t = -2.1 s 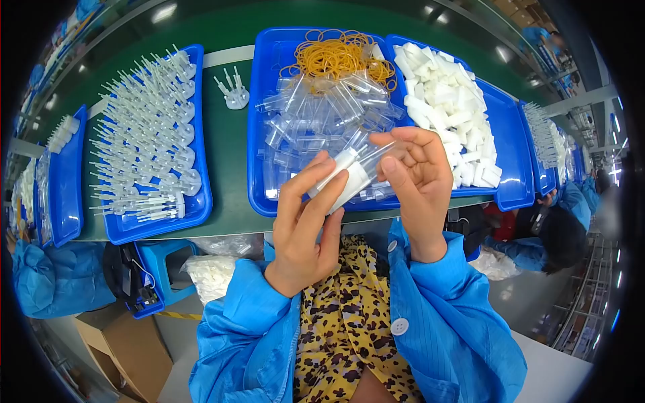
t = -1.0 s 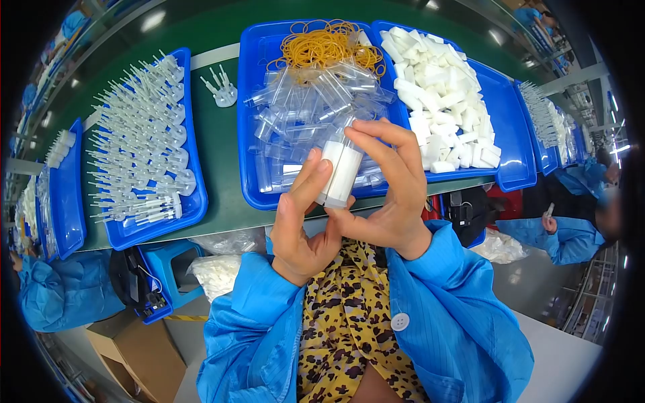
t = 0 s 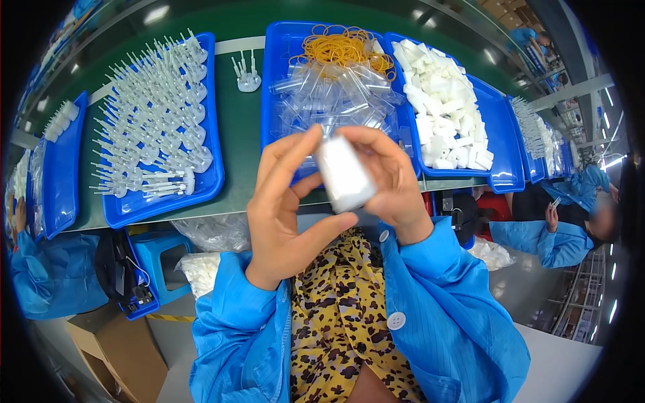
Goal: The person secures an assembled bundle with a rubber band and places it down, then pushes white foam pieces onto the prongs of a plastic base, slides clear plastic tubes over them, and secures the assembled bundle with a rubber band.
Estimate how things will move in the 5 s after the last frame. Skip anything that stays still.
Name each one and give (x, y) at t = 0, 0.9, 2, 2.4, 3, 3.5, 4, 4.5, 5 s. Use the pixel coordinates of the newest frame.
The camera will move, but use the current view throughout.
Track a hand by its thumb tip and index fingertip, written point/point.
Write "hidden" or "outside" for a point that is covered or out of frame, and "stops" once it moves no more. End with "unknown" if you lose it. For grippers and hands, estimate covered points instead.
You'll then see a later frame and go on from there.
assembled white foam bundle: (344, 173) (342, 124) (331, 142) (341, 140) (351, 133) (351, 134) (391, 142) (395, 157) (452, 163)
yellow rubber band: hidden hidden hidden (395, 47) (449, 51) (394, 149) (444, 143) (383, 157) (448, 156)
left hand: (356, 219)/(321, 134) (355, 168)/(300, 101) (343, 158)/(321, 111) (353, 154)/(337, 111) (340, 125)/(335, 98) (327, 140)/(343, 104) (370, 160)/(376, 115) (373, 168)/(372, 125) (440, 177)/(407, 124)
right hand: (369, 206)/(339, 125) (386, 124)/(334, 103) (386, 60)/(389, 59) (402, 43)/(399, 42) (461, 55)/(435, 33) (417, 150)/(422, 153) (443, 166)/(425, 103) (434, 201)/(425, 143) (450, 185)/(457, 141)

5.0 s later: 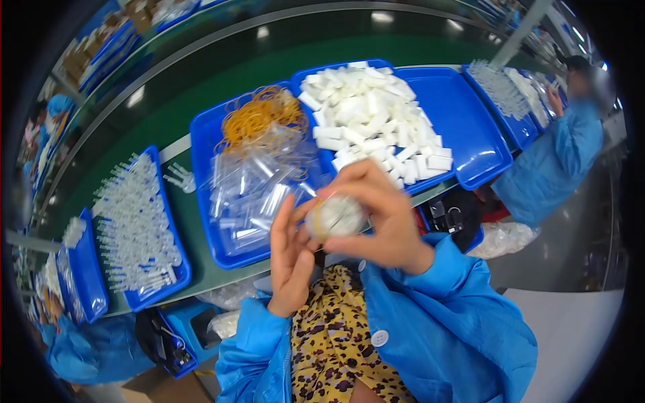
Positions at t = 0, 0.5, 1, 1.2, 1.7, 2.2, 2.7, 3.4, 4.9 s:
assembled white foam bundle: (337, 219) (425, 80) (410, 76) stops
white pronged plastic base: (184, 180) (184, 180) (184, 180) (184, 180) (184, 180) (184, 180) (184, 180) (173, 180) (306, 217)
white foam piece: hidden hidden hidden hidden (345, 115) (389, 108) (423, 152) (376, 177) (313, 222)
left hand: (307, 248)/(284, 195) (316, 238)/(313, 234) (246, 247)/(243, 247) (164, 273)/(162, 275) (168, 277)/(156, 279) (160, 279)/(147, 282) (150, 286)/(143, 287) (173, 188)/(172, 184) (308, 241)/(293, 216)
right hand: (330, 247)/(325, 199) (418, 81)/(425, 75) (399, 71)/(398, 57) (354, 117)/(345, 105) (347, 117)/(342, 110) (395, 107)/(388, 90) (439, 154)/(431, 135) (387, 172)/(384, 158) (319, 235)/(311, 221)

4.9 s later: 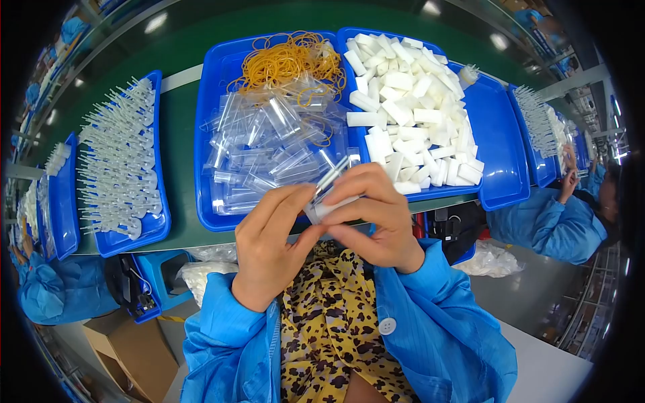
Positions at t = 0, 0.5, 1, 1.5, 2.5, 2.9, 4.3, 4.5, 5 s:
white pronged plastic base: (328, 196) (308, 209) (319, 199) (316, 199) (322, 203) (317, 202) (313, 191) (314, 191) (331, 196)
white foam piece: (338, 207) (320, 212) (331, 204) (328, 208) (331, 207) (326, 208) hidden hidden hidden
white foam piece: hidden (370, 113) (383, 173) (362, 191) (329, 197) (322, 198) hidden hidden hidden
white foam piece: hidden hidden hidden hidden hidden (396, 107) (345, 183) (332, 191) (338, 201)
left hand: (320, 224)/(313, 192) (313, 228)/(301, 195) (312, 208)/(312, 197) (308, 209)/(310, 202) (321, 220)/(314, 199) (319, 222)/(308, 205) (306, 207)/(302, 201) (309, 208)/(305, 199) (313, 215)/(323, 189)
right hand: (339, 224)/(336, 206) (371, 121)/(369, 108) (392, 180)/(390, 162) (378, 189)/(365, 181) (400, 141)/(401, 131) (385, 113)/(391, 101) (363, 185)/(363, 171) (352, 193)/(351, 176) (384, 170)/(385, 147)

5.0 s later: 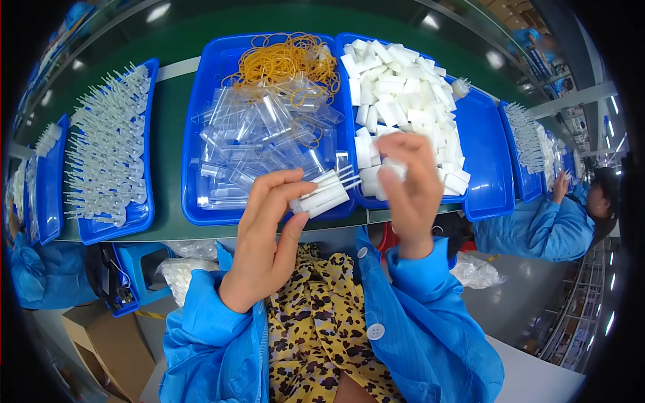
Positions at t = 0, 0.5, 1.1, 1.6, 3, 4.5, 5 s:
white pronged plastic base: (317, 195) (301, 181) (306, 184) (305, 184) (321, 192) (316, 186) (323, 180)
white foam piece: hidden (406, 138) (365, 181) (358, 186) (329, 200) hidden hidden
left hand: (298, 213)/(310, 188) (290, 206)/(286, 182) (298, 201)/(295, 193) (298, 204)/(296, 196) (302, 216)/(311, 191) (307, 203)/(304, 191) (319, 209)/(309, 174)
right hand: (372, 173)/(375, 150) (413, 141)/(419, 129) (388, 176)/(381, 165) (373, 186)/(382, 170) (370, 187)/(370, 161) (351, 172)/(351, 175) (339, 188)/(362, 148)

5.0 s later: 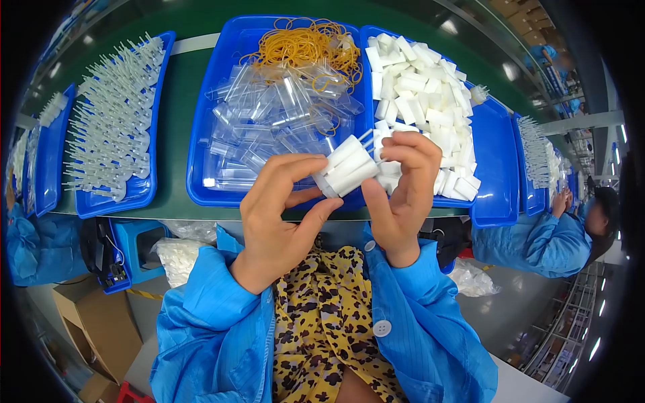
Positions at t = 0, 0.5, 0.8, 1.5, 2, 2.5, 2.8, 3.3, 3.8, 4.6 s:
white pronged plastic base: (343, 169) (332, 192) (313, 198) (197, 177) (206, 187) (245, 182) (260, 182) (262, 178) (268, 190) (259, 188)
clear plastic tube: hidden hidden hidden hidden (310, 117) (326, 170) (310, 196) (325, 180) (323, 178) (316, 200)
left hand: (335, 199)/(330, 162) (337, 226)/(331, 163) (314, 232)/(308, 168) (179, 189)/(180, 148) (217, 204)/(198, 162) (259, 204)/(250, 175) (270, 199)/(269, 178) (276, 197)/(265, 172) (288, 218)/(281, 192) (277, 211)/(266, 189)
right hand: (357, 179)/(387, 140) (324, 224)/(335, 156) (317, 220)/(314, 166) (276, 127)/(296, 87) (308, 128)/(323, 106) (336, 167)/(327, 148) (325, 196)/(313, 172) (338, 180)/(330, 161) (338, 176)/(327, 161) (315, 213)/(320, 186)

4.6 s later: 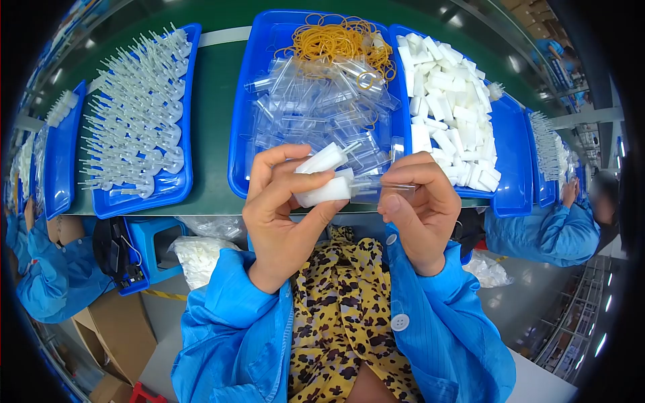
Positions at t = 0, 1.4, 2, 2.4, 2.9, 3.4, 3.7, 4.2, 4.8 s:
white pronged plastic base: (322, 178) (339, 173) (350, 173) (345, 168) (340, 166) (317, 160) (315, 160) (319, 162) (325, 165)
clear plastic tube: (383, 189) (381, 150) (368, 156) (358, 159) hidden hidden hidden hidden hidden
clear plastic tube: hidden hidden hidden hidden hidden hidden hidden (397, 145) (398, 182)
left hand: (338, 201)/(332, 179) (330, 201)/(350, 160) (337, 203)/(333, 159) (335, 201)/(324, 152) (322, 191)/(318, 157) (303, 182)/(290, 171) (310, 186)/(293, 176) (316, 189)/(297, 178) (332, 195)/(311, 187)
right hand: (381, 201)/(388, 176) (369, 166)/(402, 119) (344, 196)/(383, 136) (350, 199)/(377, 144) (444, 136)/(448, 124) (386, 146)/(385, 133) (376, 166)/(377, 147) (404, 142)/(409, 127) (397, 187)/(402, 147)

